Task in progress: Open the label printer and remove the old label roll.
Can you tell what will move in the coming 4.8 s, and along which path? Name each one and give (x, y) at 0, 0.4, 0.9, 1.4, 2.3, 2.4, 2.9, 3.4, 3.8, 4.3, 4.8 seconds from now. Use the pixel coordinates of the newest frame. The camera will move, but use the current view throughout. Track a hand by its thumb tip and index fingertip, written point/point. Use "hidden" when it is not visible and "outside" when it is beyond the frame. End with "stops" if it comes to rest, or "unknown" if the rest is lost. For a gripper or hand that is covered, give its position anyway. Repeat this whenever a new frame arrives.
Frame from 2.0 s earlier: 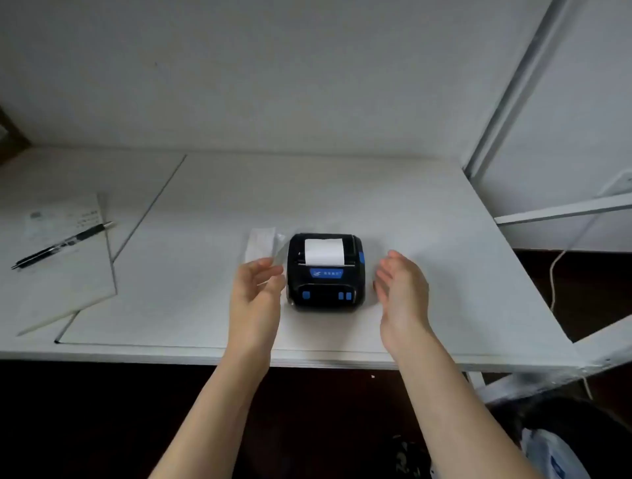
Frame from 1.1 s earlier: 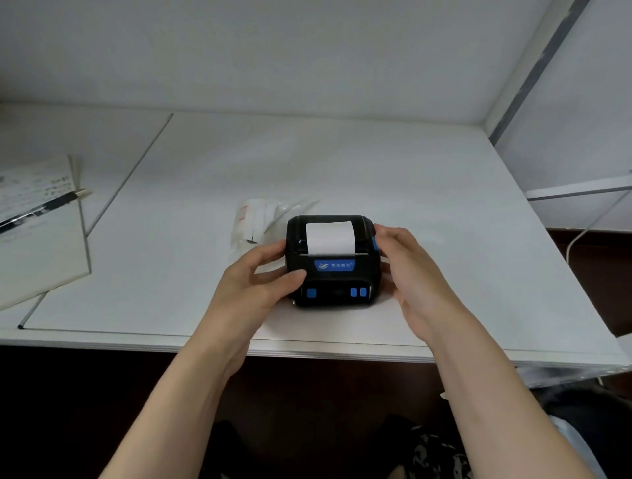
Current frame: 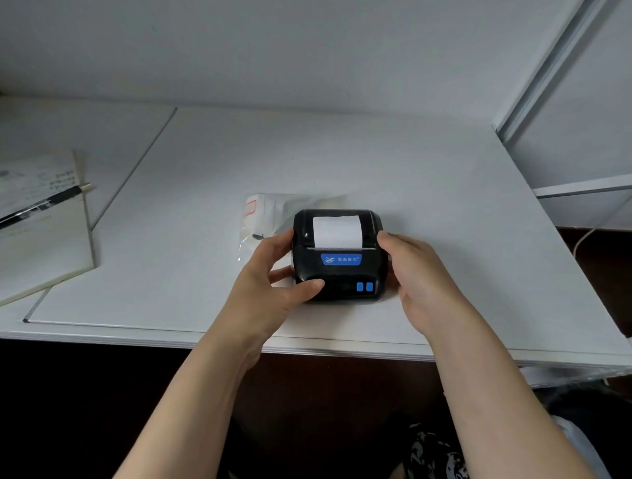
thin, nearly used-up white label roll: (338, 232) (338, 232) (338, 232) (338, 232) (338, 232) (335, 232) (347, 226) (457, 289) hidden hidden outside
left hand: (321, 280)/(300, 225) (307, 268)/(298, 234) (305, 260)/(273, 220) (306, 262)/(270, 222) (307, 258)/(286, 231) (305, 258)/(288, 231) (286, 247)/(290, 233) (357, 285)/(358, 247) (570, 418)/(558, 413) outside outside
right hand: (380, 238)/(359, 243) (374, 227)/(361, 225) (375, 232)/(364, 226) (376, 239)/(367, 227) (384, 241)/(361, 229) (382, 244)/(347, 235) (389, 235)/(364, 212) (454, 262)/(438, 225) outside outside outside

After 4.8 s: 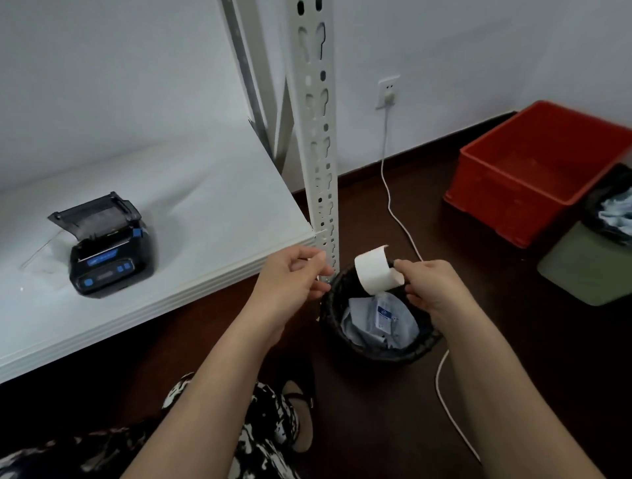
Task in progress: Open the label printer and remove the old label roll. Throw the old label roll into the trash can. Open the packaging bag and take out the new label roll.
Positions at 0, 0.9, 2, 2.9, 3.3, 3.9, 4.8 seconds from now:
clear zip bag: (47, 267) (47, 267) (50, 257) (47, 279) (41, 295) (56, 302) (52, 305)
full white label roll with red sticker: (49, 269) (49, 269) (49, 269) (58, 282) (59, 305) (72, 316) (69, 320)
left hand: (323, 252)/(327, 255) (127, 261)/(147, 260) (22, 267)/(18, 260) (10, 263)/(16, 275) (13, 272)/(13, 278) (35, 266)/(32, 270) (26, 260)/(30, 265)
right hand: (395, 263)/(395, 278) (227, 236)/(221, 253) (53, 237)/(44, 242) (37, 274)/(26, 267) (20, 272)/(11, 279) (40, 259)/(30, 261) (15, 275)/(32, 267)

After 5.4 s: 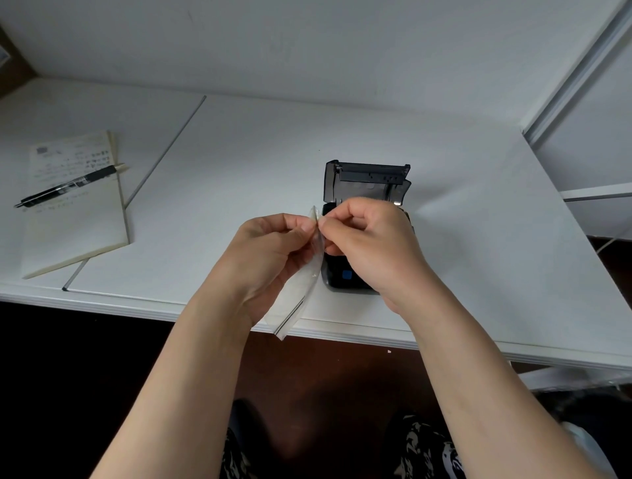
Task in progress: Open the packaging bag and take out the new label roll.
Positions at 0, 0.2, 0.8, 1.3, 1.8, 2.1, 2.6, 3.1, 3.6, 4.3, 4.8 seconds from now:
clear zip bag: (297, 277) (297, 272) (301, 257) (302, 247) (303, 246) (307, 238) (304, 230) (306, 223) (318, 231) (329, 212) (324, 208)
full white label roll with red sticker: (283, 294) (281, 291) (287, 273) (288, 268) (289, 268) (291, 261) (288, 261) (285, 243) (293, 239) (315, 205) (315, 200)
left hand: (311, 226)/(320, 231) (309, 221)/(318, 225) (316, 215)/(318, 223) (313, 204)/(305, 216) (313, 216)/(308, 225) (308, 210)/(302, 221) (304, 211)/(306, 221) (257, 215)/(253, 215) (307, 235)/(288, 264) (295, 198)/(310, 209) (278, 196)/(280, 214)
right hand: (325, 219)/(319, 230) (326, 216)/(321, 226) (318, 222)/(312, 230) (320, 225)/(315, 234) (317, 237)/(319, 233) (335, 220)/(341, 212) (335, 232)/(332, 225) (345, 217)/(336, 217) (351, 219)/(329, 214) (309, 240)/(326, 173) (302, 224)/(328, 188)

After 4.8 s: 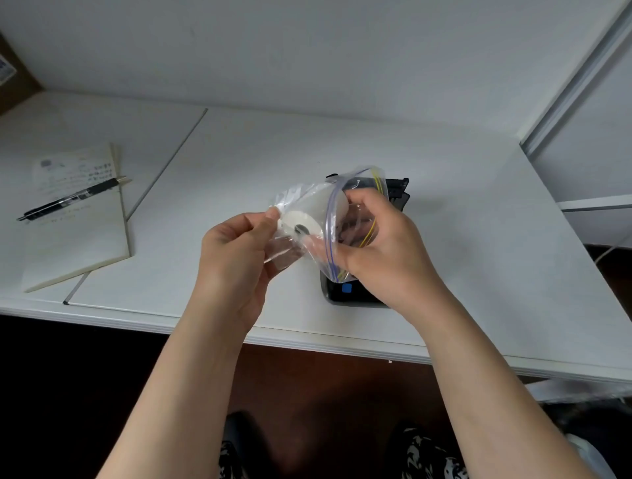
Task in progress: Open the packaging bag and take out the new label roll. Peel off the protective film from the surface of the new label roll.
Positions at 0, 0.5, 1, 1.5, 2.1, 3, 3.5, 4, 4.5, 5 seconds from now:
clear zip bag: (324, 223) (260, 212) (255, 222) stops
full white label roll with red sticker: (315, 214) (343, 190) (350, 198) (347, 207) (365, 207) (368, 203) (371, 198) (372, 208) (375, 220) (360, 212)
left hand: (278, 211)/(280, 229) (215, 223)/(213, 219) (241, 205)/(227, 201) (336, 211)/(329, 213) (336, 215)/(340, 221) (340, 223)/(345, 224) (340, 207)/(341, 212) (349, 207)/(355, 195) (369, 226)/(369, 199) (354, 219)/(350, 197)
right hand: (302, 240)/(328, 203) (332, 215)/(351, 171) (346, 226)/(360, 174) (349, 239)/(361, 175) (367, 234)/(373, 184) (376, 224)/(381, 177) (380, 217)/(383, 176) (402, 189)/(384, 199) (384, 197)/(392, 218) (371, 216)/(374, 191)

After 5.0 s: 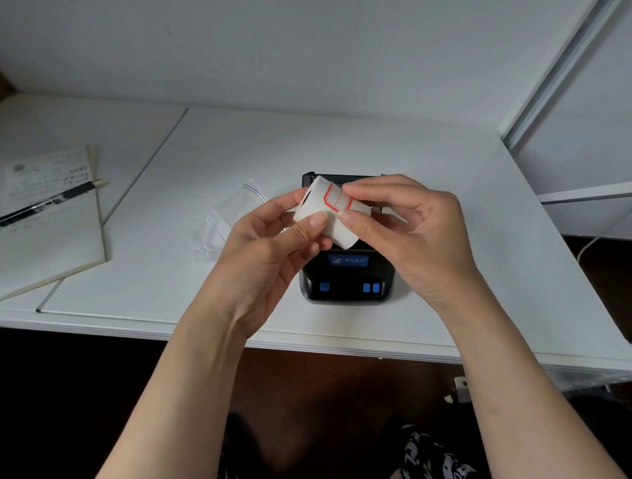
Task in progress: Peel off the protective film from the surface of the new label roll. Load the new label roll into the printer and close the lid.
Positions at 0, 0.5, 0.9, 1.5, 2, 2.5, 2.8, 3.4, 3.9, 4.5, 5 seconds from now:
full white label roll with red sticker: (332, 210) (324, 213) (325, 216) (309, 221) (332, 217) (354, 204) (355, 210) (351, 224) (349, 229) stops
left hand: (323, 217)/(323, 195) (329, 212)/(319, 199) (331, 213)/(323, 196) (294, 190)/(308, 207) (326, 209)/(323, 206) (334, 228)/(335, 225) (325, 227)/(324, 229) (323, 230)/(329, 234) (322, 237)/(328, 238) (326, 243)/(331, 239) (324, 252)/(335, 246)
right hand: (342, 214)/(343, 188) (346, 210)/(342, 206) (357, 199)/(354, 203) (381, 191)/(367, 195) (348, 209)/(341, 181) (373, 191)/(365, 180) (372, 199)/(372, 188) (378, 214)/(368, 217) (384, 224)/(365, 242) (383, 196)/(395, 161) (395, 190)/(388, 173)

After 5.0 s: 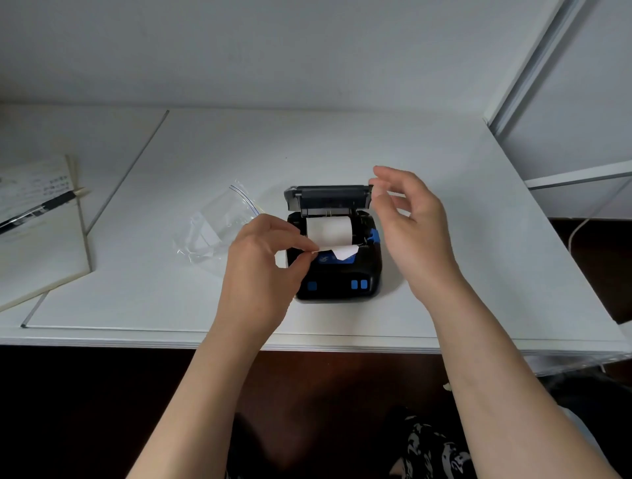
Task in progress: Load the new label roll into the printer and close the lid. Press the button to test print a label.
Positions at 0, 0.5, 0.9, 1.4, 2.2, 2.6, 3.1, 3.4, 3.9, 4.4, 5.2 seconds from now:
black portable label printer: (334, 254) (335, 255) (333, 255) (332, 253) (332, 253) (329, 245) (328, 243) (325, 235) stops
left hand: (310, 251)/(319, 245) (284, 249)/(310, 245) (290, 229)/(294, 235) (290, 233)/(292, 233) (289, 238)/(288, 232) (285, 245)/(280, 224) (310, 287)/(291, 215) (302, 276)/(286, 212) (303, 262)/(287, 207) stops
right hand: (377, 185)/(370, 168) (363, 230)/(373, 206) (363, 234)/(364, 221) (364, 228)/(358, 220) (366, 230)/(362, 214) (366, 236)/(357, 211) (368, 253)/(360, 219) (359, 251)/(356, 213) (353, 274)/(353, 211) (348, 277)/(353, 208) (348, 277)/(351, 208)

